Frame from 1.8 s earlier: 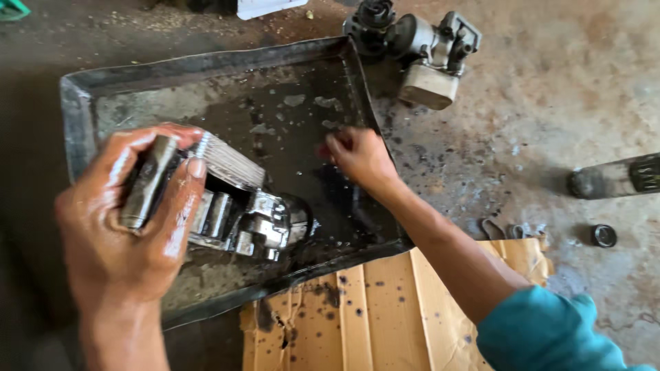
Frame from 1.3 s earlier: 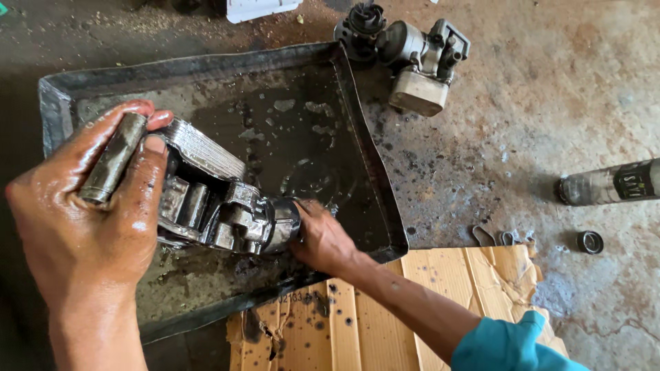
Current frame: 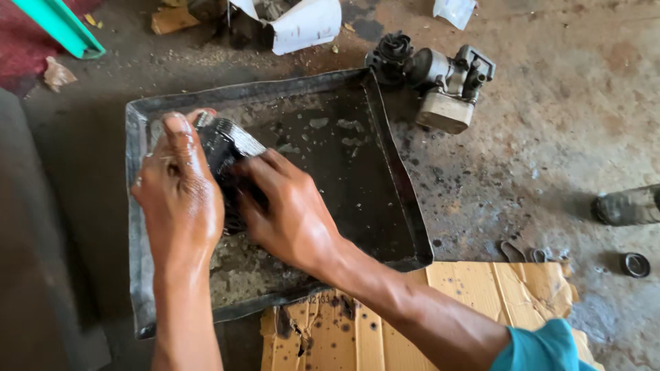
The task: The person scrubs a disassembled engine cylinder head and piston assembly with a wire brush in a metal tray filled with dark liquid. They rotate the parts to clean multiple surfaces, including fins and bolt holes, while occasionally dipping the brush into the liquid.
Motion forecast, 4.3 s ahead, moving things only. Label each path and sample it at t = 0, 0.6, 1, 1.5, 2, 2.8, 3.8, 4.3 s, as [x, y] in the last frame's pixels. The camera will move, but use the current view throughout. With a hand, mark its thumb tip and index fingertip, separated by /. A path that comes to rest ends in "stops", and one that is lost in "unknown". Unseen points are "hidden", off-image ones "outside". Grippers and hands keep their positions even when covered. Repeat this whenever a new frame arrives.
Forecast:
oily metal engine housing with finned cooler: [225, 165] [230, 196] [228, 196] [223, 191] [239, 188] [261, 176] [201, 201] [185, 195]
small black scrubber: [251, 189] [330, 150] [349, 180] [252, 171] [289, 172] [321, 205] [341, 204] [275, 193]
left hand: [179, 119]/[203, 119] [212, 163]/[179, 134] [205, 193]/[183, 161] [210, 181]/[177, 151] [233, 179]/[205, 145] [258, 127]/[187, 118] [170, 196]/[140, 170] [171, 200]/[135, 165]
right hand: [243, 195]/[234, 169] [325, 155]/[324, 138] [347, 182]/[336, 166] [266, 188]/[235, 152] [302, 186]/[283, 173] [334, 220]/[328, 188] [345, 208]/[339, 189] [284, 198]/[280, 188]

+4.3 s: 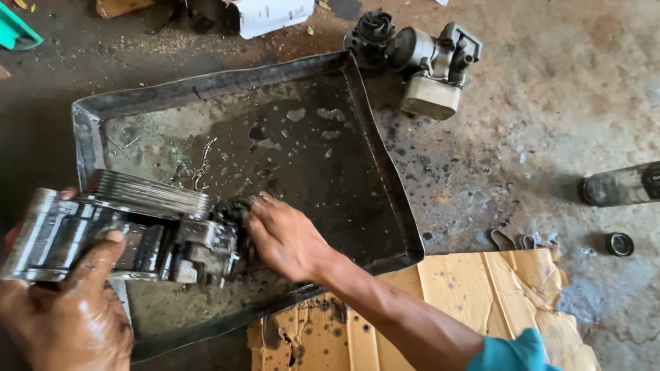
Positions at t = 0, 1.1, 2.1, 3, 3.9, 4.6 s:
oily metal engine housing with finned cooler: [134, 232] [224, 200] [195, 182] [185, 177] [214, 184] [199, 176]
small black scrubber: [242, 214] [297, 202] [259, 233] [301, 198] [333, 179] [277, 188]
left hand: [116, 240]/[66, 202] [234, 191]/[118, 172] [193, 175]/[124, 189] [172, 163]/[133, 176] [211, 177]/[179, 157] [226, 158]/[99, 182]
right hand: [253, 220]/[249, 208] [309, 229]/[291, 207] [272, 259]/[268, 227] [305, 218]/[299, 193] [324, 184]/[327, 169] [265, 204]/[277, 168]

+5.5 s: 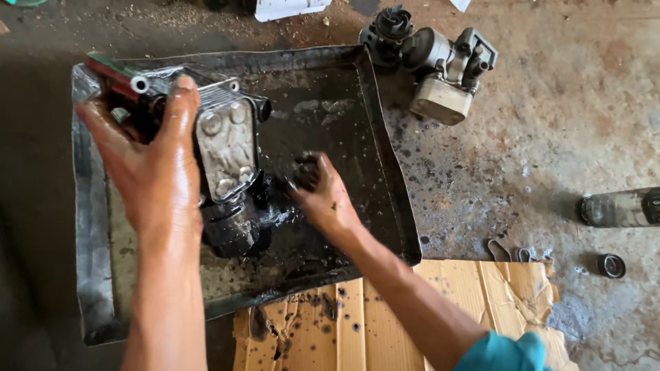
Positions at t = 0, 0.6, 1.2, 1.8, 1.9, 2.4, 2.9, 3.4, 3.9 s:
oily metal engine housing with finned cooler: [211, 149] [198, 154] [205, 160] [229, 166] [241, 158] [267, 142] [246, 146] [231, 146] [209, 133]
small black scrubber: [306, 173] [280, 178] [318, 188] [277, 166] [280, 137] [292, 144] [341, 133] [343, 171] [289, 186]
left hand: [189, 89]/[133, 92] [159, 91]/[72, 113] [200, 102]/[90, 145] [194, 133]/[115, 144] [220, 149]/[127, 133] [275, 178]/[217, 123] [245, 165]/[176, 131] [247, 152]/[178, 131] [244, 143]/[181, 134]
right hand: [298, 190]/[316, 153] [300, 199]/[286, 166] [325, 203]/[317, 179] [276, 180]/[271, 144] [266, 160]/[262, 123] [284, 162]/[281, 125] [344, 154]/[338, 131] [343, 198]/[338, 173] [281, 203]/[294, 166]

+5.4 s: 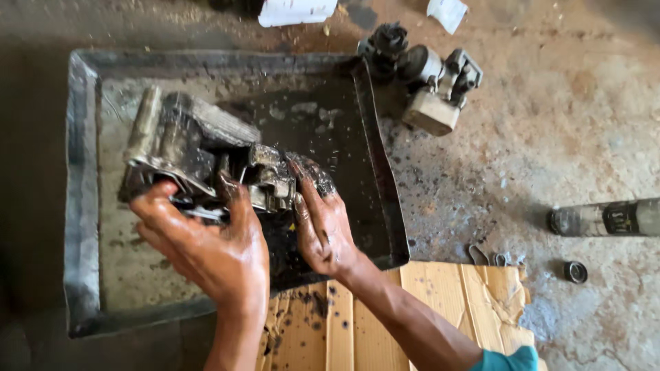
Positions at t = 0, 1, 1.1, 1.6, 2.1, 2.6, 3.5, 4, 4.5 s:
oily metal engine housing with finned cooler: [214, 160] [246, 167] [240, 166] [227, 161] [214, 158] [265, 156] [277, 155] [286, 173] [267, 174]
small black scrubber: [315, 179] [328, 190] [327, 195] [295, 202] [281, 217] [343, 175] [307, 165] [352, 140] [351, 194]
left hand: [240, 192]/[172, 188] [245, 180]/[151, 140] [266, 175]/[142, 153] [271, 166]/[118, 200] [247, 156]/[104, 190] [287, 144]/[143, 102] [246, 118]/[206, 119] [275, 141]/[213, 112] [243, 157]/[232, 126]
right hand: [304, 212]/[303, 180] [330, 220]/[317, 185] [325, 212]/[326, 182] [286, 209]/[293, 183] [279, 246]/[293, 225] [323, 194]/[330, 162] [294, 177]/[311, 140] [349, 152]/[346, 137] [354, 208]/[348, 181]

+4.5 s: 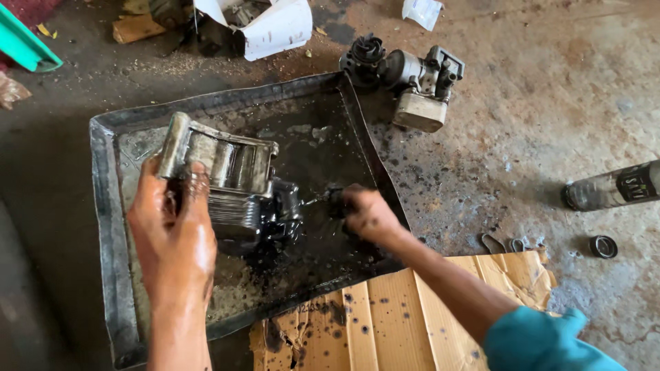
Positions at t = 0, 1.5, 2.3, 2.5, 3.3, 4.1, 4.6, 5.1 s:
oily metal engine housing with finned cooler: [232, 191] [222, 204] [244, 194] [248, 189] [254, 183] [245, 186] [238, 174] [235, 180]
small black scrubber: [340, 203] [339, 187] [263, 201] [332, 199] [344, 192] [303, 193] [313, 197] [313, 218]
left hand: [207, 179]/[196, 154] [154, 153]/[163, 156] [196, 135]/[188, 137] [202, 130]/[191, 132] [217, 127]/[192, 122] [247, 144]/[193, 125] [225, 128]/[161, 101] [226, 126]/[165, 91]
right hand: [345, 216]/[337, 191] [336, 201]/[336, 183] [284, 222]/[274, 203] [345, 205]/[333, 187] [341, 213]/[327, 190] [313, 192]/[305, 179] [306, 211]/[301, 204] [310, 230]/[307, 211]

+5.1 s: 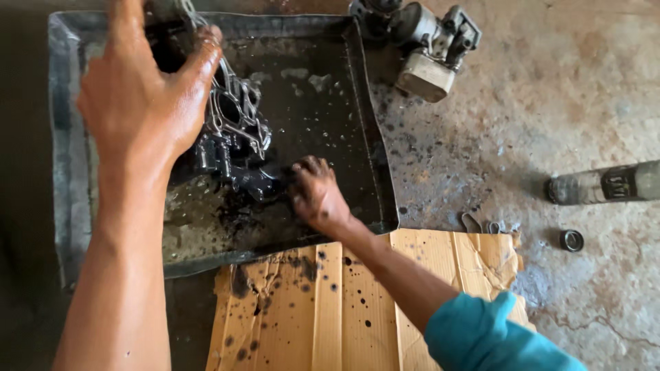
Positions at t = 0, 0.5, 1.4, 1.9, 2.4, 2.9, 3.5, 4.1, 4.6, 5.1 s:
oily metal engine housing with finned cooler: [222, 118] [206, 105] [223, 97] [203, 110] [207, 98] [212, 90] [223, 117] [215, 104] [225, 101] [224, 107]
small black scrubber: [299, 177] [278, 174] [276, 191] [324, 154] [270, 167] [259, 180] [290, 168] [345, 150] [322, 121] [284, 111]
left hand: [216, 46]/outside [210, 84]/[121, 4] [265, 89]/[214, 33] [231, 113]/[164, 69] [241, 101]/[180, 65] [228, 82]/[168, 45] [244, 102]/[166, 55] [165, 67]/[151, 53] [176, 36]/[143, 7] [179, 55]/[131, 25]
right hand: [294, 190]/[294, 169] [290, 181]/[280, 163] [287, 218]/[256, 199] [326, 171]/[314, 152] [276, 187]/[276, 160] [240, 220]/[265, 169] [262, 212]/[287, 129] [338, 175]/[342, 147] [328, 136]/[325, 113] [277, 128]/[277, 109]

